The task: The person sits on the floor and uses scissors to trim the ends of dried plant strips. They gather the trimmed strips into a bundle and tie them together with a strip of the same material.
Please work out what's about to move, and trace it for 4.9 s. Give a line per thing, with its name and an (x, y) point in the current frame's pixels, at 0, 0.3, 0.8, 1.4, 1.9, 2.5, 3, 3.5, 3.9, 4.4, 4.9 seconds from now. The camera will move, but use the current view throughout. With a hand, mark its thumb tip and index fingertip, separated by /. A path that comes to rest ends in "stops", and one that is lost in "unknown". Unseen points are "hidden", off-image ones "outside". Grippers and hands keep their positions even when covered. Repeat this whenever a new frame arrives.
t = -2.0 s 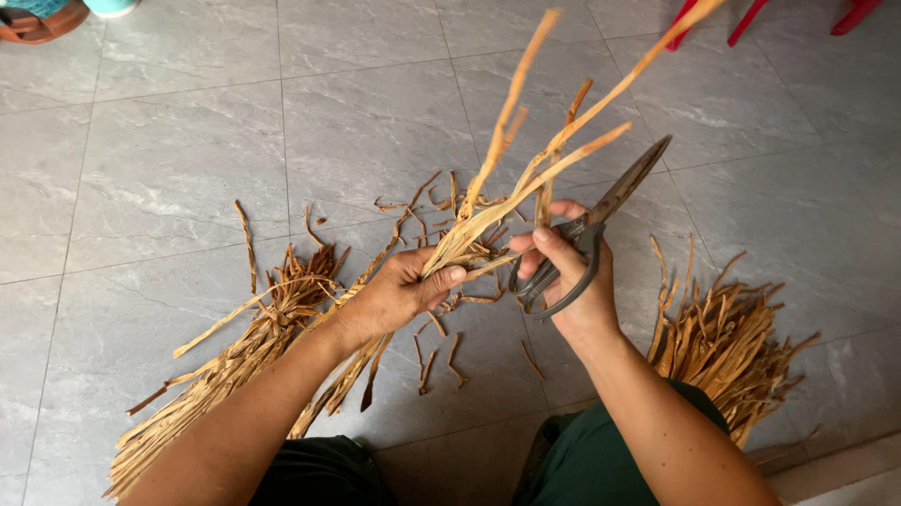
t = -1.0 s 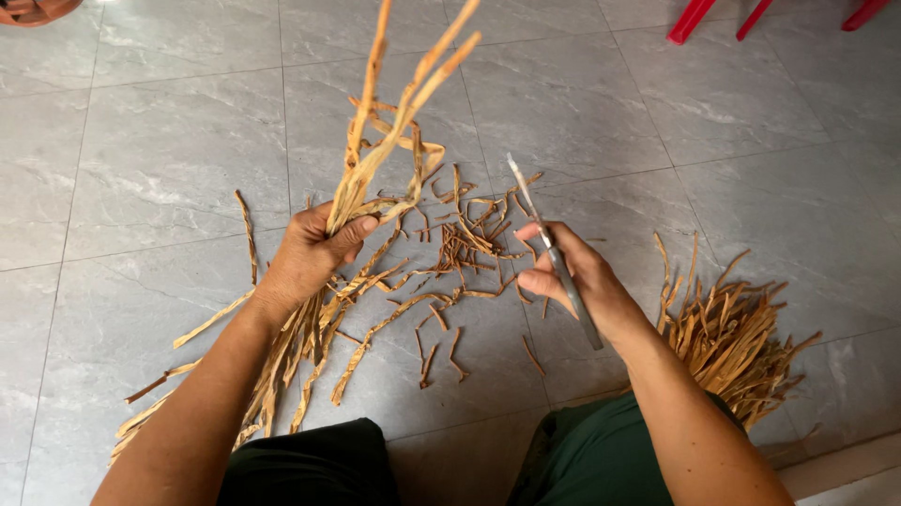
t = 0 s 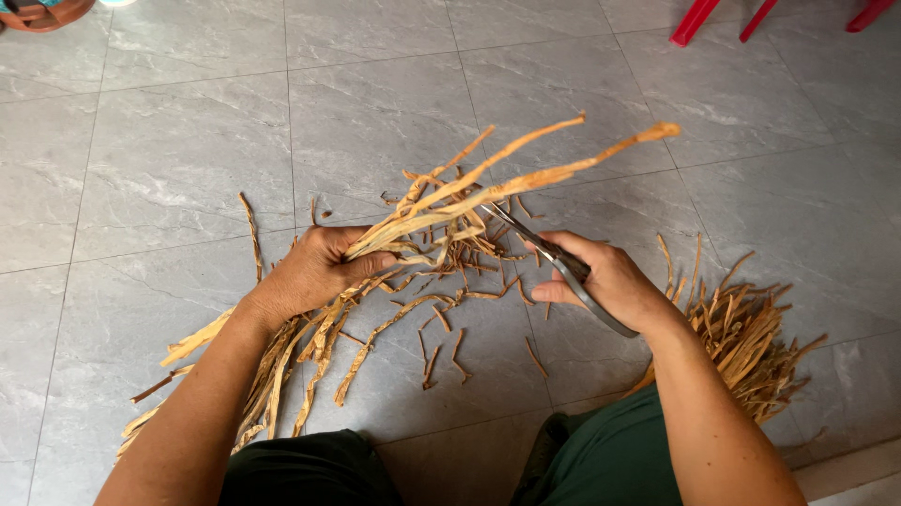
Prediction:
metal scissors with dark handles: (549, 254) (548, 282) (542, 279) (546, 281) (550, 259) (554, 241) (524, 271) (498, 277) (507, 274) (504, 266) (510, 261)
bunch of dried plant strips: (373, 239) (371, 240) (374, 242) (380, 251) (344, 229) (372, 237) (372, 227) (383, 227) (404, 232) (405, 230) (413, 241)
left hand: (392, 264)/(402, 244) (391, 262)/(399, 240) (391, 265)/(397, 247) (396, 273)/(402, 259) (374, 255)/(378, 254) (395, 263)/(401, 266) (382, 222)/(380, 268) (401, 232)/(409, 248) (419, 248)/(421, 253) (422, 239)/(421, 266) (426, 255)/(417, 278)
right hand: (533, 298)/(530, 244) (527, 311)/(510, 279) (519, 308)/(512, 281) (515, 307)/(517, 292) (533, 278)/(522, 260) (540, 250)/(523, 252) (496, 295)/(497, 261) (478, 305)/(477, 280) (475, 288)/(476, 266) (472, 288)/(482, 269) (479, 277)/(486, 262)

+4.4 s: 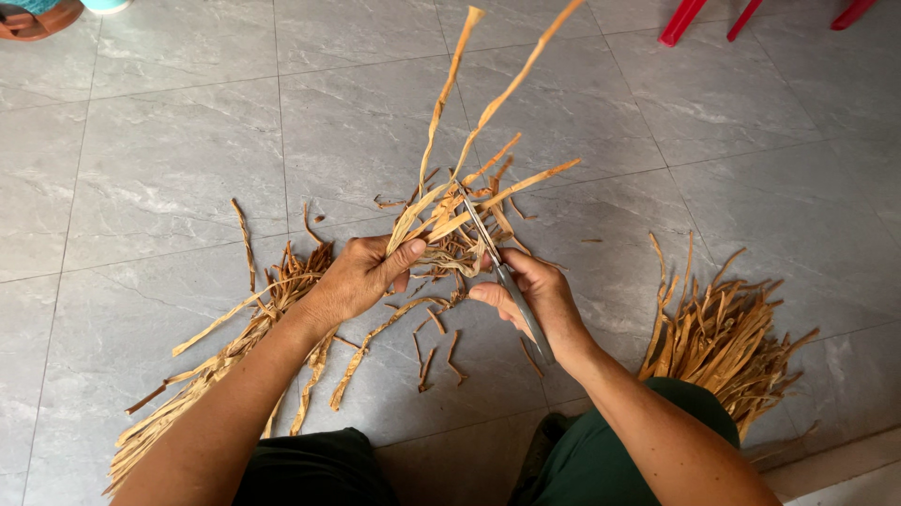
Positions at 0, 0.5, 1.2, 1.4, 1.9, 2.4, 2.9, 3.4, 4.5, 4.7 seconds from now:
metal scissors with dark handles: (503, 271) (508, 266) (546, 254) (539, 252) (540, 254) (543, 255) (557, 250) (544, 254) (562, 242) (567, 234)
bunch of dried plant strips: (404, 235) (412, 246) (385, 231) (392, 235) (383, 231) (387, 231) (391, 236) (401, 249) (407, 261) (392, 231)
left hand: (421, 244)/(420, 271) (424, 260)/(415, 283) (401, 237)/(398, 270) (407, 245)/(405, 272) (398, 239)/(397, 268) (401, 240)/(399, 267) (406, 249)/(403, 261) (412, 265)/(408, 256) (423, 270)/(428, 282) (412, 238)/(424, 241)
right hand: (471, 293)/(480, 273) (477, 282)/(484, 267) (511, 257)/(522, 240) (507, 259)/(516, 247) (509, 258)/(518, 247) (510, 258)/(518, 248) (521, 257)/(531, 240) (510, 267)/(522, 246) (528, 259)/(529, 240) (535, 247)/(535, 225)

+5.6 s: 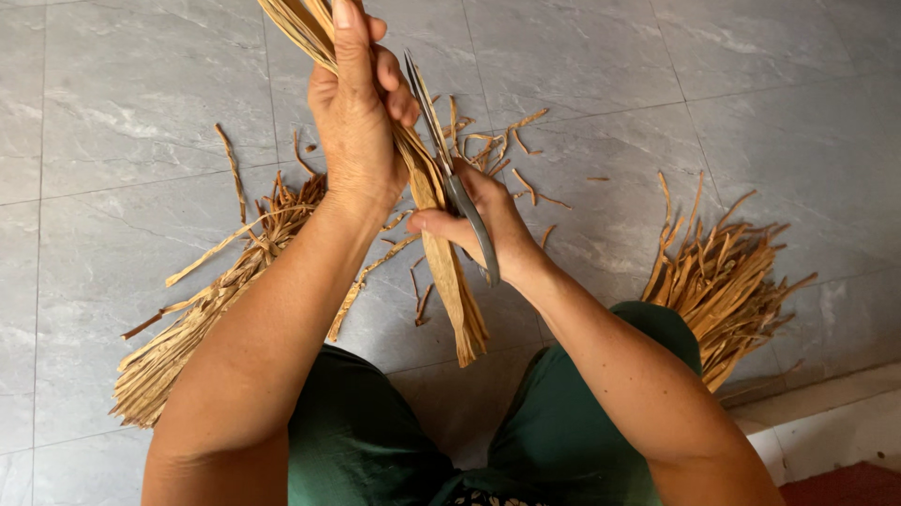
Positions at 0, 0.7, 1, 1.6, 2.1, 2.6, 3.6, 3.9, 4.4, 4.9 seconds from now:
metal scissors with dark handles: (452, 180) (781, 281) (694, 384) (750, 375) (562, 175) (486, 216) (487, 209) (488, 203) (495, 206) (504, 208)
bunch of dried plant strips: (405, 148) (755, 275) (707, 351) hidden hidden hidden hidden hidden hidden hidden
bunch of dried plant strips: hidden (329, 268) (329, 268) (329, 268) (329, 268) (332, 274) (326, 286) (299, 262) (275, 334) (261, 314)
left hand: (340, 13)/(383, 35) (308, 137)/(317, 126) (390, 140)/(388, 127) unknown
right hand: (416, 220)/(426, 186) (746, 269)/(761, 266) (698, 385)/(705, 393) (741, 368)/(737, 377) (542, 206)/(533, 166) (479, 236)/(480, 201) (484, 235)/(483, 197) (484, 232)/(481, 193) (492, 233)/(491, 197) (500, 235)/(497, 197)

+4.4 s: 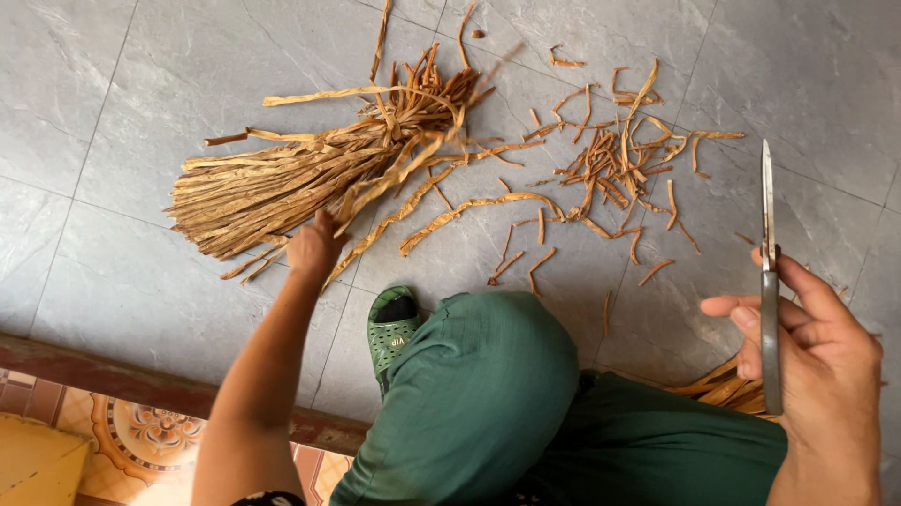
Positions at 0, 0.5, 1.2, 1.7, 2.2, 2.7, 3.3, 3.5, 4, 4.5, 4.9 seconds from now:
metal scissors with dark handles: (769, 275) (770, 280) (774, 283) (757, 278) (769, 268) (874, 296) (786, 289) (771, 284) (762, 253) (864, 297) outside
bunch of dried plant strips: (363, 197) (364, 173) (412, 191) (498, 79) (486, 135) outside (354, 43) (350, 59) outside outside outside
left hand: (352, 235)/(328, 220) (325, 203)/(321, 199) (373, 221)/(363, 204) (478, 128)/(466, 129) (461, 161)/(444, 147) outside (328, 82)/(316, 70) (313, 97)/(304, 84) outside outside/(892, 209) outside
right hand: (741, 307)/(763, 254) (743, 311)/(766, 255) (744, 315)/(769, 256) (732, 310)/(763, 252) (739, 299)/(768, 244) (794, 319)/(830, 265) (738, 311)/(760, 267) (724, 308)/(747, 263) (717, 282)/(743, 236) (779, 293)/(852, 260) (832, 318)/outside

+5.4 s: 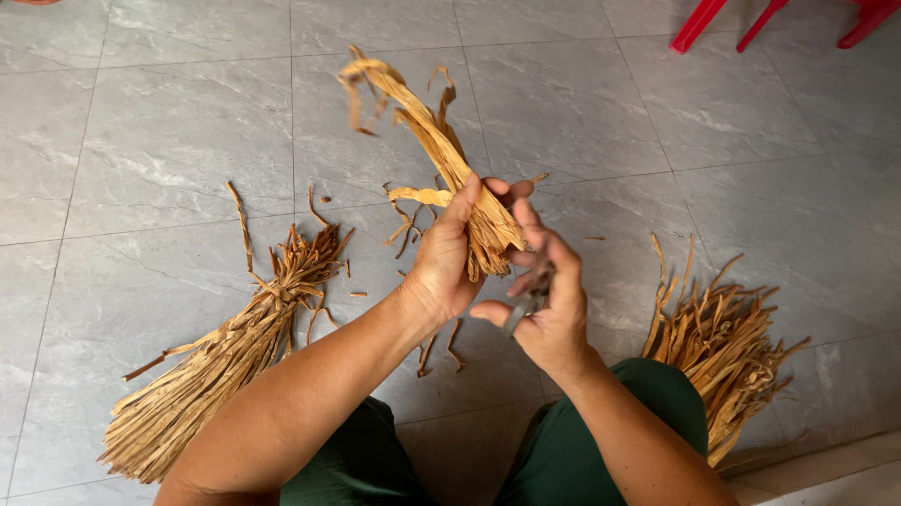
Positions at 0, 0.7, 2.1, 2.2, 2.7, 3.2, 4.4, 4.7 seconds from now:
metal scissors with dark handles: (535, 285) (567, 244) (541, 271) (536, 274) (537, 277) (581, 263) (706, 210) (654, 203)
bunch of dried plant strips: (450, 162) (483, 203) (450, 244) (450, 247) (456, 247) (444, 251) (523, 235) (523, 233)
left hand: (469, 176)/(500, 192) (507, 210)/(516, 255) (471, 239)/(472, 273) (473, 243)/(467, 284) (474, 242)/(460, 288) (465, 227)/(492, 255) (409, 285)/(408, 231) (461, 209)/(480, 259)
right hand: (475, 307)/(535, 231) (530, 247)/(548, 227) (515, 324)/(538, 255) (513, 327)/(536, 256) (511, 323)/(531, 272) (547, 285)/(552, 251) (643, 210)/(678, 193) (598, 205)/(629, 192)

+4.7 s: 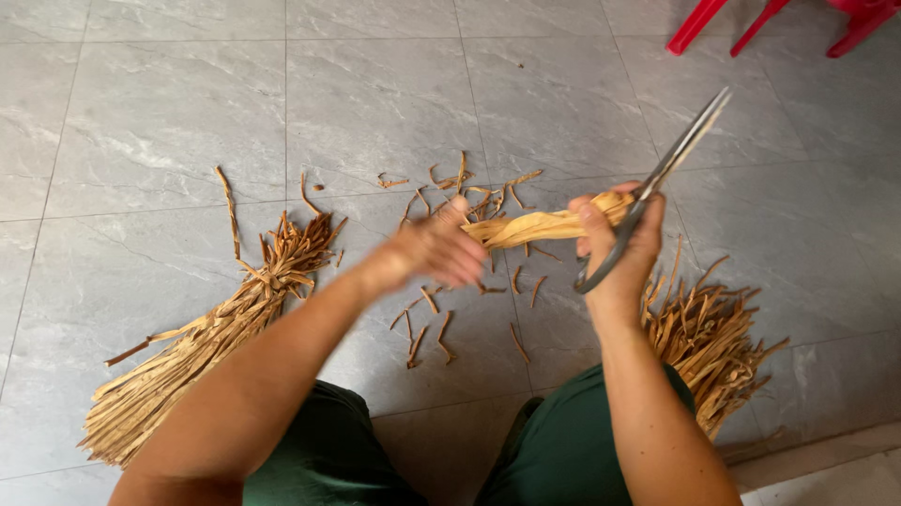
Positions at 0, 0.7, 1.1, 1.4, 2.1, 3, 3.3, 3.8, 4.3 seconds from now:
metal scissors with dark handles: (641, 200) (433, 388) (425, 416) (416, 431) (545, 286) (546, 278) (566, 272) (568, 275) (561, 266)
bunch of dried plant strips: (514, 229) (381, 235) (378, 234) (378, 237) (352, 238) (432, 244) (429, 241) (434, 241) (438, 243)
left hand: (453, 205)/(471, 256) (358, 135)/(373, 138) (361, 138)/(386, 145) (367, 134)/(391, 142) (370, 155)/(399, 172) (465, 252)/(471, 272) (459, 245)/(468, 259) (452, 250)/(462, 250) (455, 263)/(455, 263)
right hand: (587, 202)/(617, 189) (451, 389)/(438, 366) (440, 420)/(428, 399) (441, 437)/(425, 414) (516, 322)/(521, 270) (522, 303)/(524, 283) (536, 290)/(544, 264) (534, 287)/(547, 256) (528, 291)/(549, 261)

